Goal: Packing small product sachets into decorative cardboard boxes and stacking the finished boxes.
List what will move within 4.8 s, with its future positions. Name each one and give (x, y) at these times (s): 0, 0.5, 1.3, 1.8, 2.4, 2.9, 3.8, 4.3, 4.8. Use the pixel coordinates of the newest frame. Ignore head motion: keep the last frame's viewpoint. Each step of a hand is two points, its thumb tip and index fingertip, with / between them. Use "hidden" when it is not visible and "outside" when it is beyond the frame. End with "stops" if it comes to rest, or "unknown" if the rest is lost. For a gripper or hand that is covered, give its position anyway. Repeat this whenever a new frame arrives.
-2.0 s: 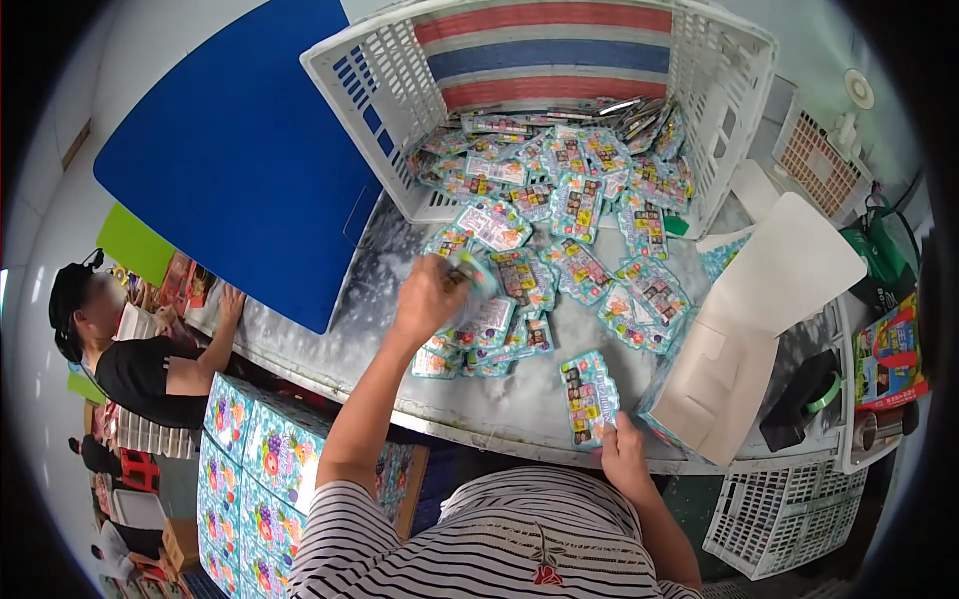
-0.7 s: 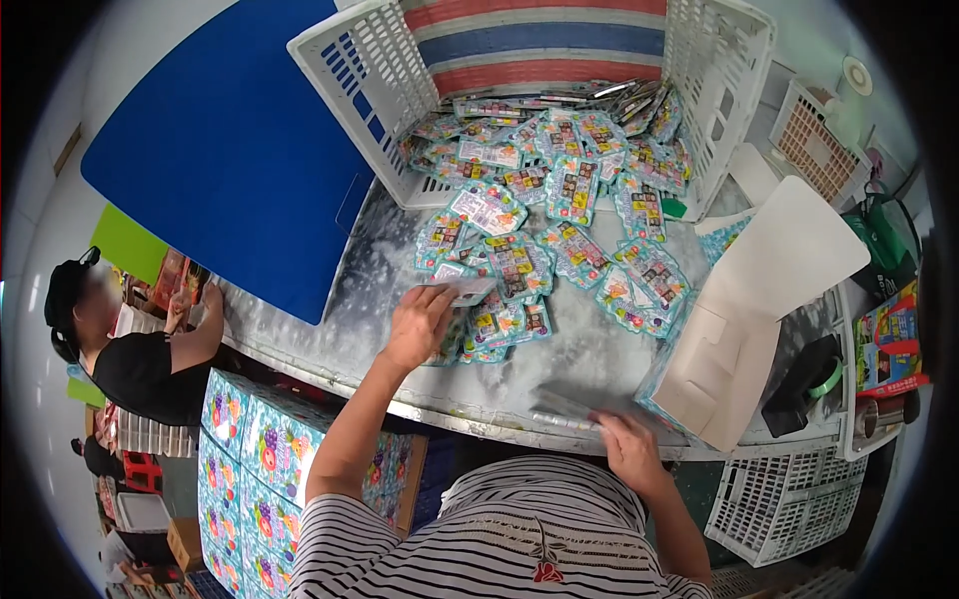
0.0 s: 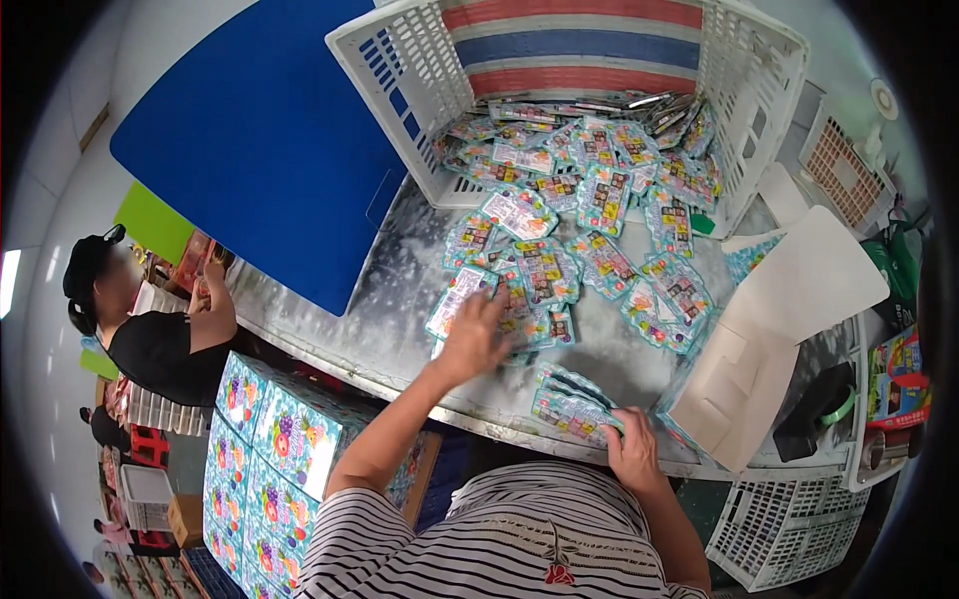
first stack of colorful sachets: (574, 404) (567, 416) (567, 422) (572, 429) (564, 424) (554, 425) (553, 423) (557, 418) (560, 433)
left hand: (510, 333)/(505, 305) (521, 393)/(542, 381) (558, 265)/(537, 244) (540, 397)/(551, 402) (520, 309)/(517, 273) (506, 312)/(487, 290) (431, 363)/(434, 332) (537, 381)/(545, 372) (497, 408)/(533, 403)
right hand: (605, 428)/(612, 411) (598, 431)/(598, 421) (596, 435)/(602, 425) (595, 441)/(624, 406) (593, 435)/(600, 407) (582, 434)/(587, 410) (585, 434)/(589, 411) (583, 438)/(591, 411) (579, 463)/(605, 409)

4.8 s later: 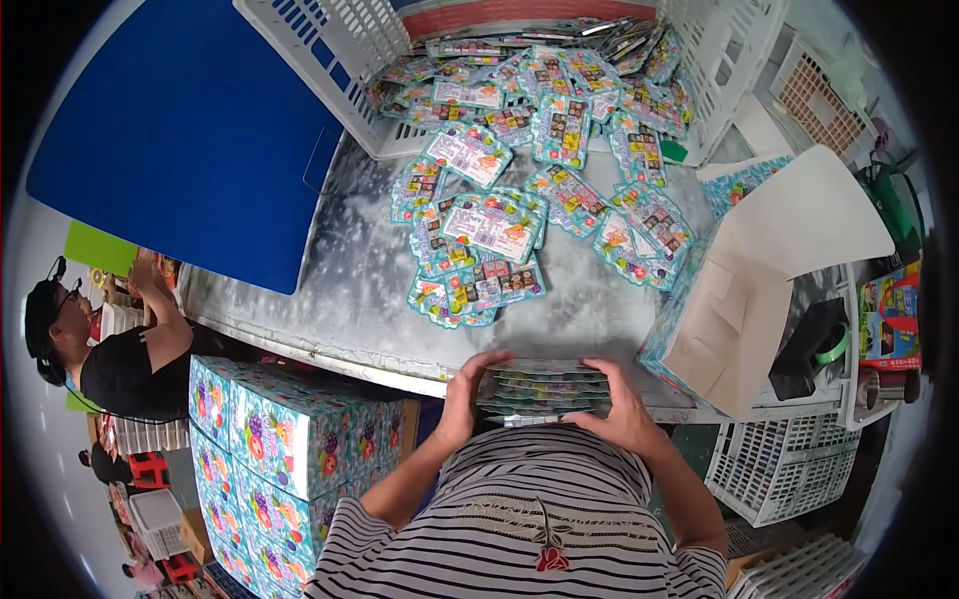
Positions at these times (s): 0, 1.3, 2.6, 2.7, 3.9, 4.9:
first stack of colorful sachets: (542, 391) (557, 340) (560, 346) (559, 345) (561, 351) (557, 353)
left hand: (470, 373)/(508, 360) (541, 234)/(504, 202) (487, 316)/(499, 290) (488, 314)/(494, 285) (452, 274)/(407, 238) (482, 290)/(493, 291)
right hand: (567, 420)/(588, 359) (579, 372)/(604, 320) (580, 385)/(604, 322) (580, 385)/(604, 322) (574, 383)/(598, 323) (580, 389)/(602, 317)

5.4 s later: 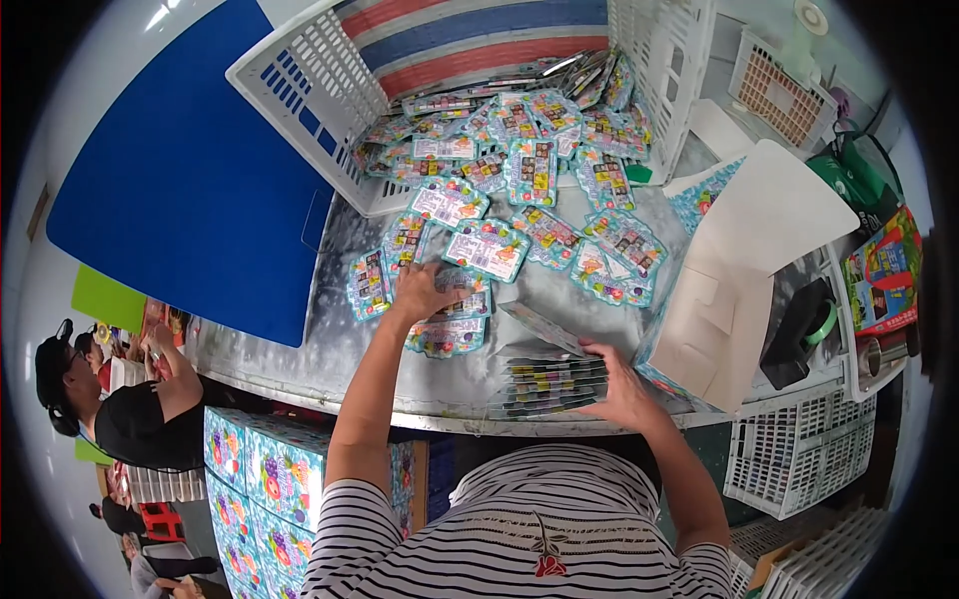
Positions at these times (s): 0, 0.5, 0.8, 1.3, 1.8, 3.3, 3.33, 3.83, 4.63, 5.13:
left hand: (468, 299)/(434, 262) (459, 300)/(426, 282) (424, 273)/(416, 265) (536, 337)/(530, 331) (503, 331)/(506, 319) (535, 407)/(515, 336) (536, 419)/(516, 338) (534, 426)/(518, 348) stops
right hand: (575, 411)/(588, 348) (570, 409)/(584, 347) (575, 411)/(585, 349) (572, 414)/(592, 343) (572, 410)/(574, 343) (565, 418)/(581, 332) (565, 416)/(579, 332) (569, 432)/(600, 352) (582, 415)/(597, 396) (572, 417)/(591, 371)

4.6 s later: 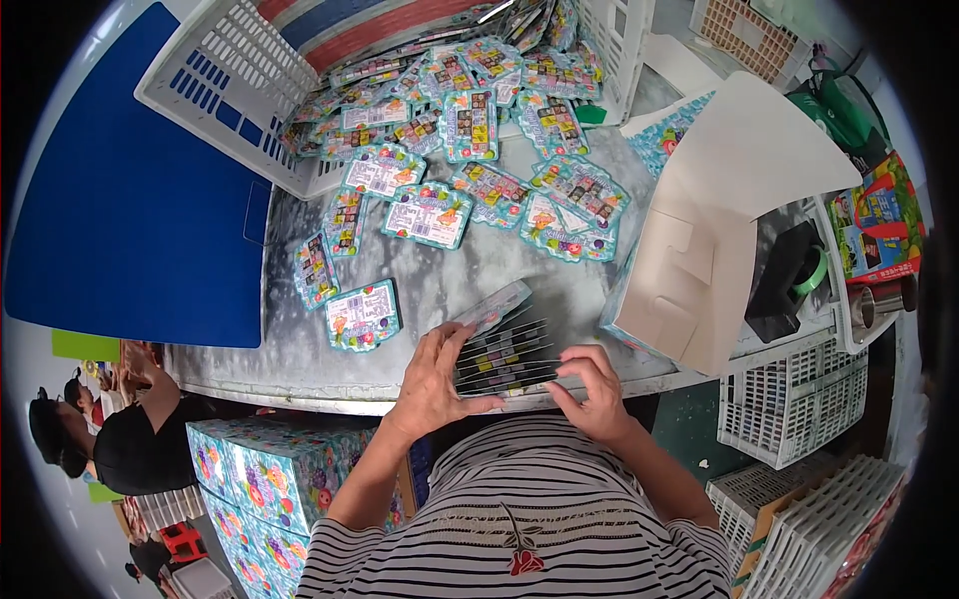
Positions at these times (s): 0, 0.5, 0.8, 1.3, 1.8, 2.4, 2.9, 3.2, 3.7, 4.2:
first stack of colorful sachets: (502, 352) (503, 353) (504, 354) (505, 350) (495, 365) (491, 369) (483, 373) (634, 335) (712, 305) (727, 307)
left hand: (499, 404)/(470, 324) (497, 405)/(470, 327) (499, 404)/(473, 329) (500, 408)/(471, 330) (483, 419)/(456, 332) (465, 411)/(448, 339) (452, 425)/(437, 337) (551, 380)/(571, 247) (656, 330)/(677, 239) (672, 326)/(691, 236)
right hand: (549, 387)/(562, 367) (538, 390)/(552, 340) (540, 390)/(555, 347) (541, 394)/(534, 287) (541, 407)/(532, 319) (532, 404)/(531, 315) (531, 414)/(534, 326) (652, 406)/(688, 285) (708, 371)/(752, 286) (716, 370)/(761, 292)

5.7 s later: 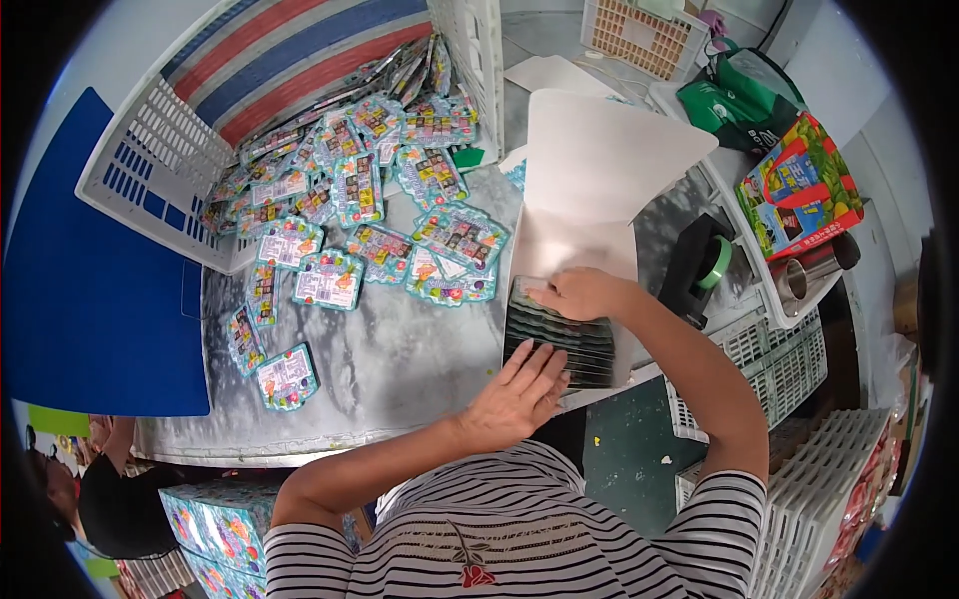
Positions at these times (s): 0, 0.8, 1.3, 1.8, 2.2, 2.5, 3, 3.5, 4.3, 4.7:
second stack of colorful sachets: hidden hidden hidden (469, 404) (507, 404) (485, 413) (491, 419) (439, 413) (389, 409) (382, 406)
left hand: (546, 406)/(565, 374) (499, 288)/(482, 249) (410, 378)/(401, 349) (388, 362)/(366, 327) (459, 349)/(404, 315) (380, 359)/(367, 333) (404, 440)/(405, 405) (414, 415)/(421, 391) (311, 382)/(305, 369) (381, 326)/(362, 305)
right hand: (533, 294)/(561, 298) (487, 435)/(475, 406) (436, 365)/(448, 344) (506, 416)/(502, 396) (539, 421)/(541, 413) (523, 422)/(530, 421) (523, 418)/(526, 408) (471, 411)/(464, 408) (419, 399)/(412, 393) (419, 400)/(409, 393)

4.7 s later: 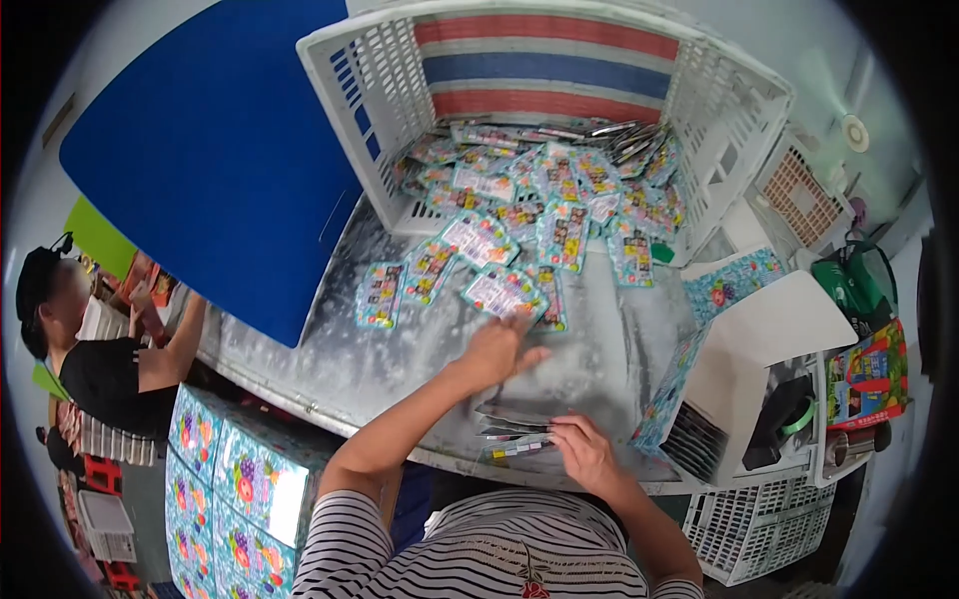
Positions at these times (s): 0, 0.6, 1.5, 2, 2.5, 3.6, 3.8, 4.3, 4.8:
second stack of colorful sachets: (517, 431) (529, 419) (545, 450) (540, 451) (522, 450) (525, 449) (523, 450) (529, 440) (528, 440)
teal sachet with white label: (479, 240) (479, 240) (479, 240) (466, 242) (516, 430) hidden hidden hidden hidden
teal sachet with white label: (505, 295) (516, 350) hidden hidden hidden hidden hidden hidden hidden
teal sachet with colorful print: (429, 270) (429, 270) (429, 270) (429, 270) (429, 270) (500, 381) (513, 389) (528, 409) (524, 412)
teal sachet with colorful print: (379, 295) (379, 295) (379, 295) (379, 295) (379, 295) (379, 295) (379, 295) (379, 295) (421, 309)
left hand: (541, 360)/(527, 332) (478, 360)/(483, 350) (492, 332)/(489, 318) (493, 275)/(473, 246) (484, 435)/(502, 427) (496, 391)/(464, 351) (505, 393)/(484, 364) (447, 324)/(430, 312) (421, 312)/(377, 300)
right hand: (555, 440)/(553, 430) (560, 416)/(562, 410) (566, 463)/(581, 438) (559, 450)/(568, 431) (556, 446)/(565, 425) (550, 461)/(559, 435) (547, 461)/(554, 437) stops

